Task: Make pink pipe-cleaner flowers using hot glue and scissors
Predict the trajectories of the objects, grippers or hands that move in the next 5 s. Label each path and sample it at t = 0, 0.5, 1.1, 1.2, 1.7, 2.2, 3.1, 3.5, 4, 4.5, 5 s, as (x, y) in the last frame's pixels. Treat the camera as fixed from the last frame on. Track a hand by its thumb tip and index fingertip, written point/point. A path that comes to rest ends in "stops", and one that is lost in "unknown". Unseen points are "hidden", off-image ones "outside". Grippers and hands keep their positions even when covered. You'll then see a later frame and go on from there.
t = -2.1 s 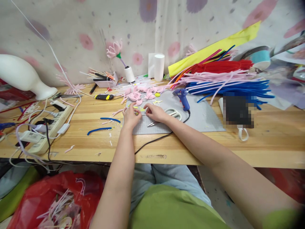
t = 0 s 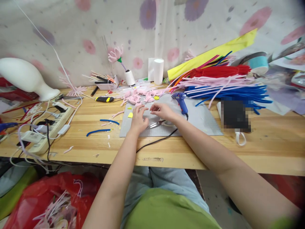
blue hot glue gun: (181, 100) (181, 100) (182, 94) (181, 92) (164, 107) (164, 107) (166, 105) (182, 96) (180, 100) stops
thin white flower stamen: hidden (144, 112) (143, 111) (143, 111) (145, 111) (145, 112) (145, 111) (127, 109) (126, 107) (130, 109) (132, 109)
left hand: (146, 117)/(148, 109) (145, 114)/(145, 109) (144, 115)/(142, 109) (144, 114)/(141, 109) (145, 114)/(142, 109) (145, 114)/(142, 109) (146, 114)/(142, 107) (130, 108)/(122, 107) (129, 106)/(123, 105) (132, 109)/(125, 108) (135, 109)/(128, 107)
right hand: (151, 113)/(150, 112) (161, 112)/(162, 110) (175, 99)/(178, 99) (173, 99)/(175, 100) (160, 113)/(167, 116) (159, 114)/(163, 115) (161, 111)/(166, 114) (176, 100)/(179, 102) (177, 112)/(185, 106) (146, 112)/(143, 109) (147, 111)/(145, 107)

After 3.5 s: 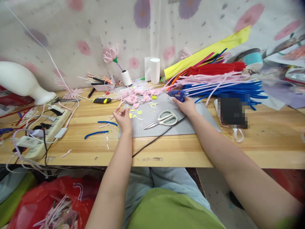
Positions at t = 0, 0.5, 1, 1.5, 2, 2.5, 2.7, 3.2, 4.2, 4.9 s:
small yellow strip: (139, 113) (139, 113) (139, 113) (143, 110) (149, 111) stops
thin white flower stamen: (125, 109) (124, 108) (127, 109) (130, 109) (136, 110) (141, 111) stops
left hand: (127, 109)/(120, 108) (127, 106)/(120, 106) (130, 109)/(123, 108) (132, 109)/(126, 108) (139, 111)/(134, 108) (143, 112)/(138, 108) (143, 113)/(139, 108) stops
right hand: (173, 99)/(176, 101) (175, 111)/(183, 105) (144, 112)/(141, 109) (145, 111)/(142, 107) (150, 113)/(150, 109) (147, 112)/(149, 106) (148, 112)/(150, 106) (148, 111)/(150, 106) (148, 109)/(152, 105) (148, 109)/(152, 105)

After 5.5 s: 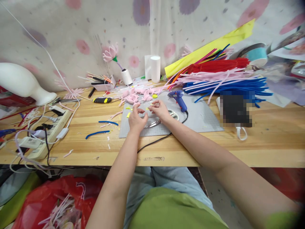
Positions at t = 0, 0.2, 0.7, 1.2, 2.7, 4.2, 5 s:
left hand: (145, 114)/(140, 105) (140, 115)/(136, 105) (147, 112)/(138, 105) (149, 113)/(136, 100) (149, 113)/(135, 100) (146, 111)/(134, 103) (143, 109)/(130, 104)
right hand: (148, 108)/(153, 104) (150, 106)/(154, 102) (149, 107)/(152, 103) (148, 110)/(152, 104) (148, 110)/(150, 104) (147, 110)/(150, 105) (144, 112)/(147, 105)

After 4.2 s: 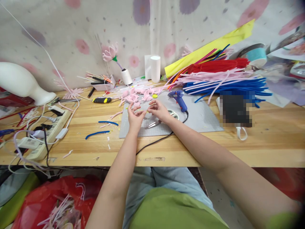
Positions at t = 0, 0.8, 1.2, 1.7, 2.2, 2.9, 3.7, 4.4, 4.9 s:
left hand: (146, 111)/(134, 103) (144, 109)/(130, 104) (144, 109)/(133, 105) (133, 105)/(130, 105) (146, 109)/(145, 109) (146, 108)/(146, 109) (146, 109)/(144, 112) stops

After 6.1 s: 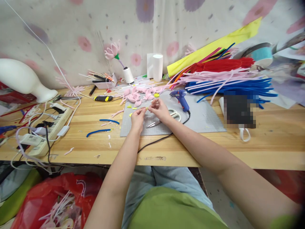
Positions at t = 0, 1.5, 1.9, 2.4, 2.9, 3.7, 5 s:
blue hot glue gun: (181, 97) (181, 97) (181, 97) (181, 97) (181, 97) (181, 97) (181, 90)
right hand: (147, 108)/(153, 103) (147, 111)/(151, 106) (147, 111)/(151, 105) (147, 110)/(153, 105) (147, 112)/(151, 106) (148, 110)/(153, 106) (176, 97)/(177, 96)

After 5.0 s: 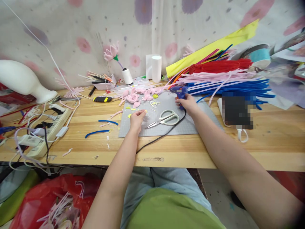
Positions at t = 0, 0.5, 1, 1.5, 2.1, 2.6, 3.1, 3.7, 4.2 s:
blue hot glue gun: (179, 91) (165, 105) (163, 107) (163, 106) (163, 106) (162, 107) (163, 106) (172, 98) (181, 94)
right hand: (175, 98)/(176, 97) (161, 112)/(166, 113) (160, 113)/(161, 111) (160, 112)/(161, 110) (160, 111)/(159, 108) (160, 113)/(161, 111) (160, 112)/(160, 109) (166, 103)/(169, 107) (175, 97)/(178, 100)

